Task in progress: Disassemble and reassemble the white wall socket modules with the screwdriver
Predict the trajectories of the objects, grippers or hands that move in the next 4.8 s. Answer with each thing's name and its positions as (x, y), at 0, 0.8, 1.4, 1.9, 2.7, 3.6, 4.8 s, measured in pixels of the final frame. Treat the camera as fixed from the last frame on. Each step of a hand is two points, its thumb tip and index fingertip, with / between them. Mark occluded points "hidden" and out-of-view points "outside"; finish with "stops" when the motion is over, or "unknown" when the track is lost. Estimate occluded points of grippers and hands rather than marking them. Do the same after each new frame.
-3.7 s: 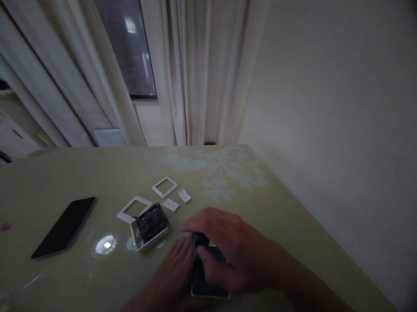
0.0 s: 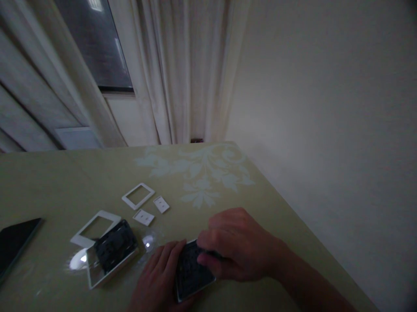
green-handled screwdriver: (215, 255) (218, 237) (217, 246) (206, 247) (211, 254) hidden (210, 255)
right hand: (201, 261)/(202, 251) (200, 237)/(212, 237) (202, 237)/(215, 240) (188, 254)/(200, 244) (190, 262)/(206, 256) (193, 269)/(196, 259) (205, 256)/(200, 246)

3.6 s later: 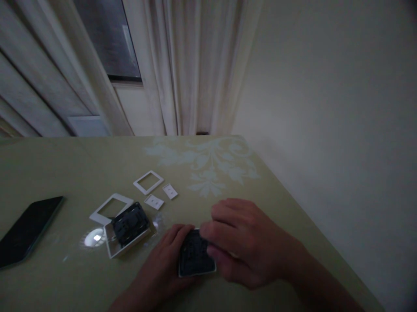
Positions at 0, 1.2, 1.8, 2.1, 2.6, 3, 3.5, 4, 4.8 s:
green-handled screwdriver: hidden (221, 235) (223, 229) (223, 238) (222, 232) (223, 232) (221, 233) (227, 233) (218, 226)
right hand: (207, 245)/(208, 238) (217, 236)/(211, 228) (218, 231)/(213, 223) (216, 241)/(210, 229) (218, 237)/(211, 227) (219, 234)/(211, 221) (223, 242)/(203, 231) (212, 240)/(202, 230) (208, 235)/(200, 218)

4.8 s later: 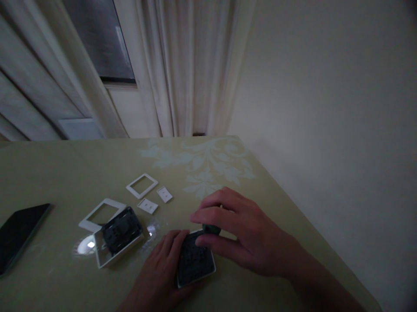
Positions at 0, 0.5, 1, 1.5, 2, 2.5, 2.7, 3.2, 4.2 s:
green-handled screwdriver: (210, 230) (196, 232) (192, 229) (191, 230) (191, 231) (194, 222) (190, 235) (186, 245) (190, 256)
black socket module: (195, 258) (196, 260) (196, 260) (197, 259) (197, 260) (197, 258) (196, 261) (192, 265) (183, 278)
white socket back box: (197, 267) (198, 269) (198, 269) (198, 268) (198, 269) (198, 267) (198, 270) (193, 275) (181, 288)
left hand: (192, 274)/(191, 234) (193, 273)/(192, 235) (195, 274)/(193, 235) (193, 274)/(192, 234) (194, 275)/(192, 234) (196, 273)/(192, 234) (197, 273)/(193, 235) (197, 275)/(195, 236) (179, 266)/(185, 249)
right hand: (200, 240)/(191, 223) (192, 238)/(185, 221) (191, 234)/(182, 220) (191, 236)/(183, 224) (190, 235)/(180, 224) (193, 221)/(184, 206) (191, 242)/(177, 225) (190, 252)/(168, 236) (168, 284)/(160, 221)

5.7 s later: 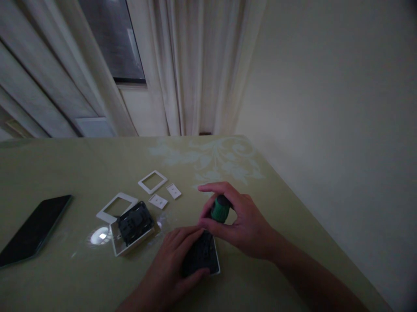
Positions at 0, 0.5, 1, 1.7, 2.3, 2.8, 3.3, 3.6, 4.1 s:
green-handled screwdriver: (219, 212) (219, 214) (220, 218) (216, 236) (224, 242) (209, 236) (233, 215) (241, 219) (239, 241)
black socket module: (201, 255) (200, 255) (200, 255) (199, 268) (198, 269) (195, 268) (190, 252) (190, 253) (184, 261)
white socket back box: (207, 265) (208, 264) (208, 263) (210, 277) (218, 283) (211, 282) (202, 268) (188, 287) (188, 287)
left hand: (201, 267)/(203, 231) (200, 266)/(203, 231) (200, 267)/(204, 232) (205, 250)/(212, 256) (209, 251)/(210, 250) (205, 247)/(205, 237) (189, 263)/(197, 231) (193, 252)/(196, 230) (188, 238)/(192, 233)
right hand: (199, 226)/(198, 190) (200, 229)/(195, 195) (202, 233)/(193, 199) (196, 259)/(189, 226) (193, 264)/(187, 222) (195, 258)/(187, 224) (212, 227)/(212, 197) (225, 196)/(225, 184) (221, 213)/(225, 207)

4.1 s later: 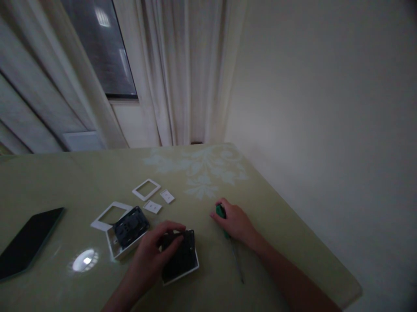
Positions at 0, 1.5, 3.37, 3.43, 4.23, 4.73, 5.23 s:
black socket module: (179, 255) (181, 242) (231, 215) (228, 207) (225, 205) (201, 230) (179, 252)
left hand: (182, 234)/(185, 230) (155, 237)/(182, 225) (179, 219)/(181, 241) (180, 206)/(177, 228) (159, 179)/(157, 174) (180, 232)/(182, 216) (179, 281)/(180, 232)
right hand: (212, 213)/(216, 207) (188, 257)/(185, 237) (234, 221)/(232, 212) (231, 210)/(231, 204) (226, 202)/(222, 202) (206, 224)/(204, 225) (193, 248)/(193, 249)

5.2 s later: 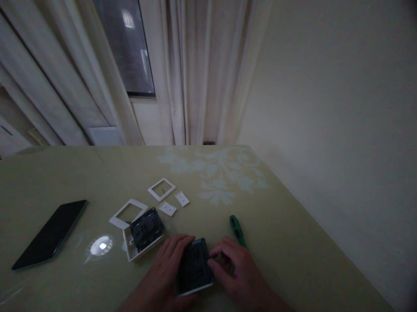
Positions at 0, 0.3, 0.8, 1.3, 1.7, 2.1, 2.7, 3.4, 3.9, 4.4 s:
green-handled screwdriver: (239, 236) (238, 231) (247, 250) (247, 252) (246, 259) (242, 263) (244, 264) (246, 262) (247, 256) (250, 259)
black socket module: (195, 265) (198, 259) (210, 213) (191, 191) (195, 194) stops
white socket back box: (196, 277) (199, 269) (212, 221) (194, 198) stops
black socket module: (147, 228) (147, 228) (147, 228) (147, 228) (147, 228) (147, 228) (147, 228) (147, 228) (152, 218) (168, 233)
white socket back box: (141, 242) (141, 242) (141, 242) (141, 242) (141, 242) (141, 242) (141, 242) (141, 242) (148, 238) (168, 247)
left hand: (192, 294)/(195, 240) (199, 282)/(194, 235) (211, 224)/(209, 205) (213, 199)/(211, 188) (232, 230)/(230, 217) (230, 246)/(228, 231) (226, 247)/(221, 234) (224, 249)/(220, 237) (168, 218)/(160, 201) (168, 251)/(170, 217)
right hand: (209, 262)/(209, 263) (231, 228)/(230, 221) (229, 228)/(225, 214) (228, 222)/(223, 214) (221, 220)/(224, 210) (223, 222)/(227, 212) (226, 218)/(230, 209) (229, 214)/(233, 207) (227, 216)/(230, 208) (225, 221)/(226, 214)

